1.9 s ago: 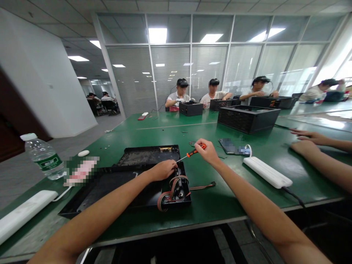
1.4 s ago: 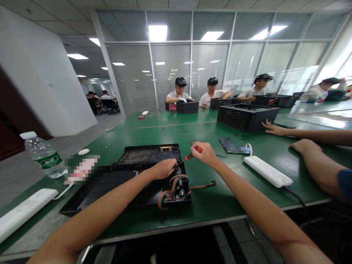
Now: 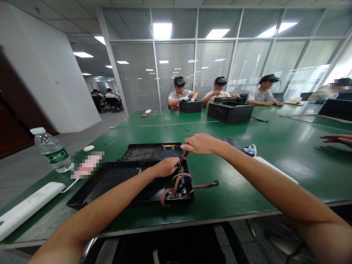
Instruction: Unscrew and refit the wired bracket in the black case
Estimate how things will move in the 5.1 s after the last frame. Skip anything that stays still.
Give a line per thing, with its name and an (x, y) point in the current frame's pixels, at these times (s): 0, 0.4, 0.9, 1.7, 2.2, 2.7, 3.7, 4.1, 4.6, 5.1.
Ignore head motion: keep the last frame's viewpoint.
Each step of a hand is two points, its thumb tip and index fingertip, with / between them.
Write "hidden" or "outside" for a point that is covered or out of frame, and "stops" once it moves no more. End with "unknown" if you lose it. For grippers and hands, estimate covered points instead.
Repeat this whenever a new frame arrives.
orange-handled screwdriver: (184, 155) (192, 146) (199, 136) (182, 223) (177, 181) (194, 157) (183, 158) (196, 149) stops
black case panel with wired bracket: (137, 184) (137, 184) (137, 184) (140, 191) (138, 172) (148, 151) (147, 154) stops
dusty black case panel with gold strip: (152, 153) (152, 153) (152, 153) (154, 153) (150, 145) (142, 176) (146, 182) stops
left hand: (177, 168)/(179, 167) (177, 165)/(177, 165) (161, 170)/(161, 172) (156, 164)/(157, 163) (154, 157)/(154, 155) (149, 193)/(146, 194) (162, 173)/(163, 154) (184, 173)/(183, 170) (184, 167)/(183, 168) (183, 165)/(182, 166)
right hand: (184, 150)/(188, 150) (200, 135)/(201, 142) (208, 135)/(206, 140) (191, 215)/(193, 209) (183, 181)/(185, 176) (198, 158)/(198, 155) (184, 162)/(181, 157) (193, 152)/(191, 151) stops

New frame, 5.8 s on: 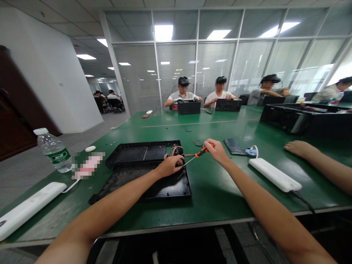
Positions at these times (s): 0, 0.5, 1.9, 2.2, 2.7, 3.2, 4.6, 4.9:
orange-handled screwdriver: (197, 155) (196, 155) (184, 155) (185, 153) (205, 147) (205, 137) (198, 153) (194, 155)
black case panel with wired bracket: (145, 154) (145, 154) (145, 154) (145, 154) (145, 154) (145, 154) (138, 177) (139, 186)
dusty black case panel with gold strip: (145, 183) (145, 183) (145, 183) (145, 183) (145, 183) (145, 183) (154, 150) (154, 154)
left hand: (182, 168)/(185, 162) (183, 168)/(186, 162) (182, 169)/(184, 164) (182, 169)/(184, 164) (183, 166)/(184, 165) (184, 170)/(186, 168) (142, 197)/(146, 194) (144, 215)/(145, 209)
right hand: (205, 143)/(204, 149) (201, 147)/(202, 152) (179, 146)/(186, 145) (182, 144)/(189, 144) (217, 137)/(214, 144) (218, 135)/(214, 140) (193, 165)/(188, 159) unknown

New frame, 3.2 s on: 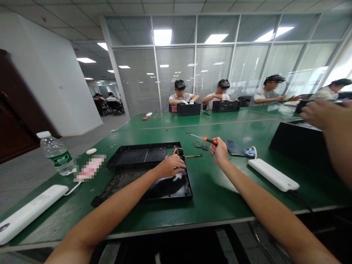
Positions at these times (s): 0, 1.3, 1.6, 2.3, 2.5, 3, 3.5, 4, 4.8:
orange-handled screwdriver: (205, 139) (199, 155) (194, 156) (184, 160) (185, 158) (196, 149) (189, 150) (198, 157) (185, 159)
black case panel with wired bracket: (146, 155) (141, 178) (142, 188) (140, 188) stops
dusty black case panel with gold strip: (147, 184) (156, 152) (156, 156) stops
left hand: (185, 171)/(188, 169) (146, 197)/(150, 194) (148, 215)/(149, 209) (158, 169)/(160, 169) (160, 167)/(163, 168) (181, 169)/(183, 169) (179, 170)/(182, 171) stops
right hand: (218, 137)/(214, 142) (193, 166)/(189, 161) unknown

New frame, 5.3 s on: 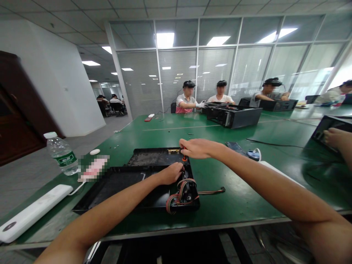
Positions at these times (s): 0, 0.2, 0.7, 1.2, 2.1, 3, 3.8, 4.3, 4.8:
orange-handled screwdriver: (184, 158) (186, 160) (194, 159) (206, 146) (200, 229) hidden (194, 159) (191, 161) (198, 154)
black case panel with wired bracket: (142, 188) (142, 188) (142, 188) (142, 188) (144, 193) (154, 147) (155, 155) (152, 156) (152, 156)
dusty black case panel with gold strip: (158, 157) (158, 157) (158, 157) (158, 157) (160, 157) (154, 164) (155, 186) stops
left hand: (181, 173)/(184, 173) (181, 173)/(183, 173) (181, 173)/(183, 173) (165, 171)/(165, 171) (168, 165)/(167, 167) (158, 183)/(154, 183) (166, 169)/(168, 157) (171, 168)/(173, 163) (184, 174)/(184, 176)
right hand: (180, 152)/(185, 149) (183, 155)/(188, 152) (200, 149)/(201, 155) (207, 149)/(204, 151) (194, 222)/(201, 216) (188, 162)/(186, 161) (193, 161)/(191, 157) (190, 162)/(188, 158) (197, 156)/(194, 153)

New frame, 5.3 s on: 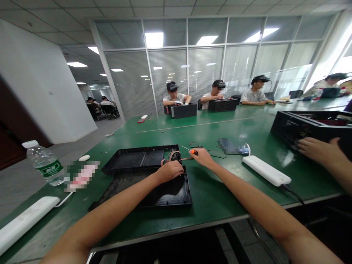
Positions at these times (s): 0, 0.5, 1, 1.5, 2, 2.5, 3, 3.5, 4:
orange-handled screwdriver: (193, 151) (192, 143) (194, 158) (192, 158) (189, 159) (186, 157) (182, 160) (188, 153) (199, 140)
left hand: (184, 173)/(185, 173) (182, 174)/(185, 175) (183, 175)/(184, 169) (183, 175)/(184, 170) (183, 174)/(185, 168) (183, 175)/(185, 164) (183, 175)/(184, 168) (183, 172)/(184, 161) (184, 180)/(185, 181)
right hand: (191, 153)/(191, 155) (200, 148)/(197, 145) (202, 141)/(199, 149) (198, 146)/(197, 150) (189, 149)/(195, 150) (182, 151)/(186, 148) (178, 154)/(184, 151) (191, 138)/(194, 146) (209, 138)/(207, 143)

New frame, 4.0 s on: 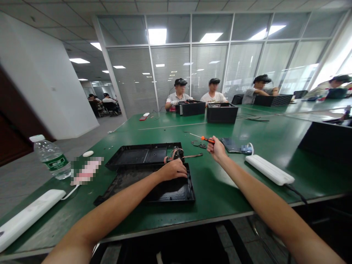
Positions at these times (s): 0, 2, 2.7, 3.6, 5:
orange-handled screwdriver: (203, 138) (202, 150) (186, 158) (185, 156) (194, 151)
black case panel with wired bracket: (146, 156) (144, 182) stops
left hand: (189, 177)/(190, 177) (154, 204)/(156, 199) (156, 165)/(158, 165) (176, 158)/(177, 158) (178, 165)/(181, 163)
right hand: (214, 136)/(211, 141) (200, 151)/(200, 154) (186, 161)/(183, 158) (184, 160)/(184, 158) (198, 144)/(200, 146)

